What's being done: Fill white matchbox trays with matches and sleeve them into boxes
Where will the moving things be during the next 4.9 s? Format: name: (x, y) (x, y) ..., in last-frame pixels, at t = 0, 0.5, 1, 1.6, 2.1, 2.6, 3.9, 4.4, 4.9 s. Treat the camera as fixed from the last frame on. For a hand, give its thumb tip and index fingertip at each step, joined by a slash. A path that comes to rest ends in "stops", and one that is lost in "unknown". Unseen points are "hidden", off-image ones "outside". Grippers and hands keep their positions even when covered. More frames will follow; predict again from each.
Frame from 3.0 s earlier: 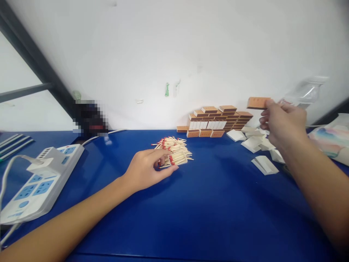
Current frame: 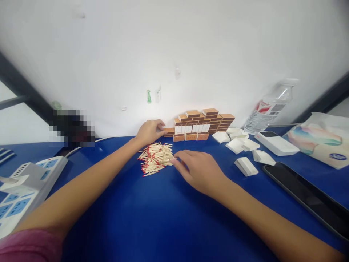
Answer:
white matchbox tray: (250, 145) (250, 145) (250, 145) (245, 145) (168, 181) stops
small bunch of red-tipped matches: hidden hidden hidden hidden hidden hidden (170, 175) (168, 182) (169, 184)
left hand: (166, 132)/(165, 127) (150, 169)/(150, 167) (158, 183)/(154, 180) (158, 183)/(152, 181) (167, 199)/(162, 179) (165, 190)/(163, 175) (164, 189)/(161, 177) stops
right hand: (173, 159)/(177, 162) (230, 137)/(237, 139) (233, 133)/(241, 134) (240, 137)/(245, 138) (174, 174)/(182, 181) (169, 161)/(168, 160) (175, 175)/(176, 177) (172, 182)/(172, 183) (174, 181)/(175, 184)

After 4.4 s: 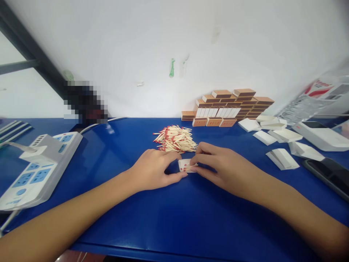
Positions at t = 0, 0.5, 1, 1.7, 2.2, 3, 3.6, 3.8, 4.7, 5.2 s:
white matchbox tray: (188, 166) (188, 167) (187, 167) (188, 168) (188, 167) (193, 172) (189, 165) stops
small bunch of red-tipped matches: (189, 167) (189, 168) (188, 168) (188, 170) (188, 170) (192, 176) (189, 169) (188, 168) hidden hidden
small bunch of red-tipped matches: hidden hidden hidden hidden hidden (186, 142) (193, 147) (189, 160) (188, 167) (187, 167)
left hand: (184, 173)/(179, 162) (185, 174)/(180, 163) (184, 174)/(179, 163) (185, 175)/(180, 165) (186, 176)/(180, 166) (187, 180)/(183, 167) (185, 174)/(180, 162) stops
right hand: (194, 166)/(192, 168) (195, 166)/(196, 169) (194, 165)/(195, 169) (195, 163)/(192, 165) (194, 164)/(194, 168) (191, 143)/(193, 145) (198, 148)/(200, 151) (197, 159)/(198, 164) (196, 164)/(197, 169) (193, 162)/(192, 166)

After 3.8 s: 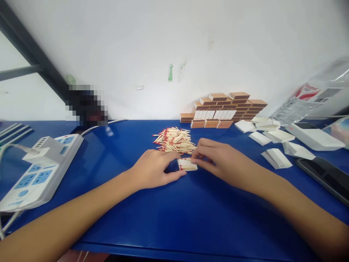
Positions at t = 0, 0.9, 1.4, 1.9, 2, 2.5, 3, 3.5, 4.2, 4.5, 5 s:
white matchbox tray: (187, 165) (188, 167) (187, 166) (188, 166) (190, 168) (192, 177) (188, 170) (187, 165) (190, 171) (191, 176) (191, 175)
small bunch of red-tipped matches: (188, 160) (188, 168) (186, 167) hidden hidden hidden hidden hidden hidden hidden hidden
small bunch of red-tipped matches: hidden hidden hidden hidden hidden (188, 152) (193, 154) (187, 163) (189, 170) hidden hidden
left hand: (184, 172)/(180, 162) (186, 174)/(180, 163) (184, 173)/(180, 163) (184, 174)/(180, 163) (186, 178)/(182, 165) (188, 186)/(183, 173) (185, 178)/(182, 166) (183, 173)/(181, 160) (186, 180)/(183, 167) (187, 185)/(183, 172) (187, 184)/(182, 171)
right hand: (195, 160)/(197, 164) (195, 165)/(196, 169) (192, 163)/(191, 166) (197, 155)/(197, 158) (198, 150)/(199, 154) (193, 153)/(197, 154) (200, 150)/(203, 153) (193, 161)/(195, 164) (192, 164)/(196, 168) (194, 159)/(195, 158) (199, 155)/(201, 157)

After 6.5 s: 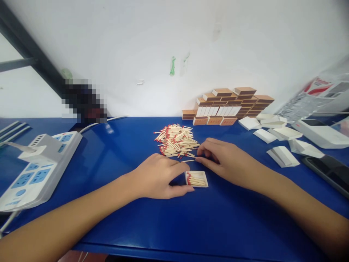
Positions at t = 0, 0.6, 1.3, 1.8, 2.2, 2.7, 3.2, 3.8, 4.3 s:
white matchbox tray: (196, 179) (194, 174) (191, 168) (191, 168) (189, 163) (197, 178) (194, 173) (197, 181) (197, 180)
left hand: (191, 187)/(186, 173) (191, 185)/(185, 171) (189, 178)/(182, 167) (188, 178)/(182, 166) (186, 171)/(179, 161) (193, 188)/(187, 176) (190, 183)/(183, 171) (193, 191)/(188, 176) (193, 190)/(187, 176)
right hand: (198, 157)/(201, 159) (198, 158)/(201, 161) (196, 158)/(199, 161) (201, 151)/(203, 154) (200, 156)/(202, 159) (195, 154)/(199, 156) (205, 150)/(206, 155) (200, 158)/(203, 161) (196, 156)/(198, 156)

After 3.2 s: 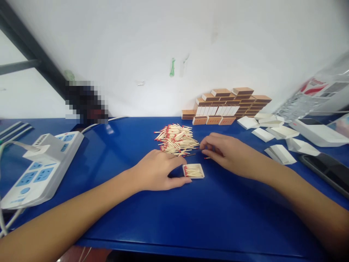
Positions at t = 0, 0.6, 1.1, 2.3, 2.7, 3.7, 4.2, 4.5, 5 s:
white matchbox tray: (194, 171) (197, 178) (197, 178) (189, 163) (193, 169) (188, 161) (202, 187) (201, 185) (198, 181)
left hand: (190, 181)/(183, 169) (193, 188)/(187, 174) (192, 187)/(187, 174) (186, 171)/(180, 161) (190, 178)/(183, 167) (185, 169)/(180, 158) (198, 197)/(190, 182) (196, 195)/(188, 180) (194, 190)/(188, 176)
right hand: (204, 149)/(205, 153) (199, 156)/(202, 159) (196, 154)/(197, 155) (200, 150)/(202, 153) (192, 152)/(193, 153) (197, 153)/(200, 156) (191, 152)/(189, 153) (185, 153)/(184, 156) (191, 150)/(193, 153)

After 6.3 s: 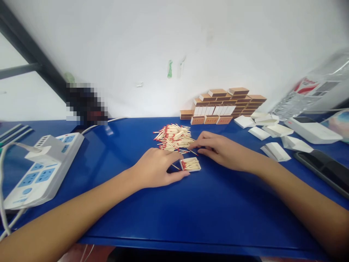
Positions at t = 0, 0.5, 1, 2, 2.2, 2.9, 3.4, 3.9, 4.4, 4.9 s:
white matchbox tray: (190, 164) (189, 162) (189, 163) (187, 156) (187, 156) (188, 160) (189, 165) stops
red-tipped match: hidden (198, 150) (189, 159) hidden hidden hidden hidden hidden hidden hidden
red-tipped match: hidden hidden hidden (195, 142) (190, 146) (187, 158) (187, 163) stops
left hand: (187, 173)/(180, 163) (186, 170)/(179, 160) (187, 171)/(180, 161) (183, 164)/(179, 153) (184, 165)/(180, 154) (186, 168)/(181, 157) (187, 172)/(181, 162) (186, 173)/(179, 164) stops
right hand: (199, 149)/(192, 151) (201, 149)/(205, 152) (195, 157)/(197, 159) (203, 142)/(202, 144) (199, 147)/(198, 148) (194, 155)/(200, 163) (192, 160)/(195, 168) (192, 161)/(193, 169) (190, 162)/(196, 164) (189, 161)/(196, 164)

